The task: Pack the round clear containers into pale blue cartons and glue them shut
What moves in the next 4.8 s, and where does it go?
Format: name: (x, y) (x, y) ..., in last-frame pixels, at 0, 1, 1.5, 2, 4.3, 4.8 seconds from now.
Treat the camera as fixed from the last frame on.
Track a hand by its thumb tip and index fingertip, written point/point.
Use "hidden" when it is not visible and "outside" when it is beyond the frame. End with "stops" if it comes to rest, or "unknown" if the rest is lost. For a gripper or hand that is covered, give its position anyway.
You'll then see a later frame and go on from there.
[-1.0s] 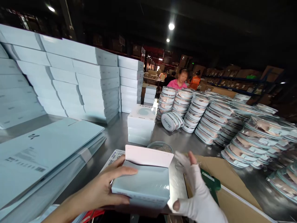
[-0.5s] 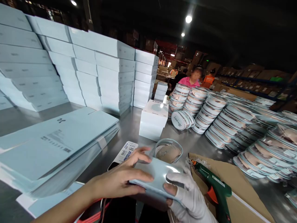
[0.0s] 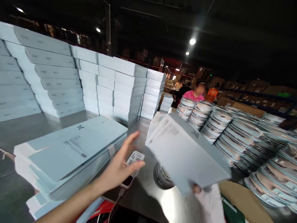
pale blue carton: (186, 154) (168, 116) stops
pale blue carton: (74, 144) (127, 173) (152, 182) (174, 180) (159, 213) (157, 218)
left hand: (139, 153)/(138, 134) (116, 164)/(109, 157) (153, 187)/(159, 173) unknown
right hand: (185, 163)/(193, 146) (167, 183)/(166, 169) (203, 180)/(209, 162) (203, 183)/(216, 164) unknown

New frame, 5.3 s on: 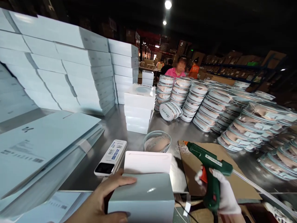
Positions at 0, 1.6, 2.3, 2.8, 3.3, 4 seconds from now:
pale blue carton: (143, 195) (148, 203) (153, 183) (156, 172) (150, 165) (144, 166)
round clear container: (157, 143) (157, 143) (157, 149) (157, 153) hidden hidden
left hand: (123, 213)/(130, 181) (121, 220)/(137, 173) unknown
right hand: (206, 166)/(202, 169) (173, 190)/(166, 192) unknown

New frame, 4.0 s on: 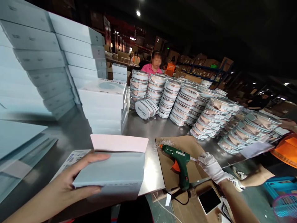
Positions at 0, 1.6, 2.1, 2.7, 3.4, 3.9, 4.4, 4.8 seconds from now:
pale blue carton: (112, 173) (133, 163) (131, 168) (124, 166) (119, 169) (144, 106) (92, 70) (98, 73)
pale blue carton: (16, 136) (16, 136) (16, 136) (16, 136) (16, 136) (16, 136) outside outside
left hand: (98, 176)/(103, 159) (128, 173)/(131, 151) (118, 171)/(123, 149) (103, 187)/(114, 158) (103, 180)/(110, 165) (21, 149)/(21, 125) outside outside

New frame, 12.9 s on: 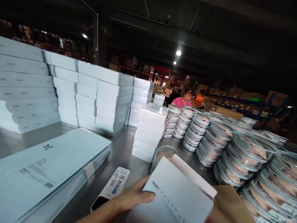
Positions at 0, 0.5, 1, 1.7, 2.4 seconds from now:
pale blue carton: (176, 193) (172, 198) (160, 211) (155, 209) (144, 212)
round clear container: (166, 155) (186, 158) hidden hidden hidden
left hand: (152, 198)/(162, 184) (159, 192)/(165, 180) outside/(151, 184) (133, 196)/(139, 185) (134, 211)/(138, 191)

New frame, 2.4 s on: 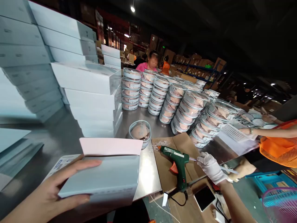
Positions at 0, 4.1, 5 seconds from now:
pale blue carton: (106, 178) (114, 177) (105, 184)
green hot glue gun: (177, 161) hidden (163, 159)
left hand: (90, 183)/(94, 164) (104, 181)/(108, 157) (76, 210)/(69, 171)

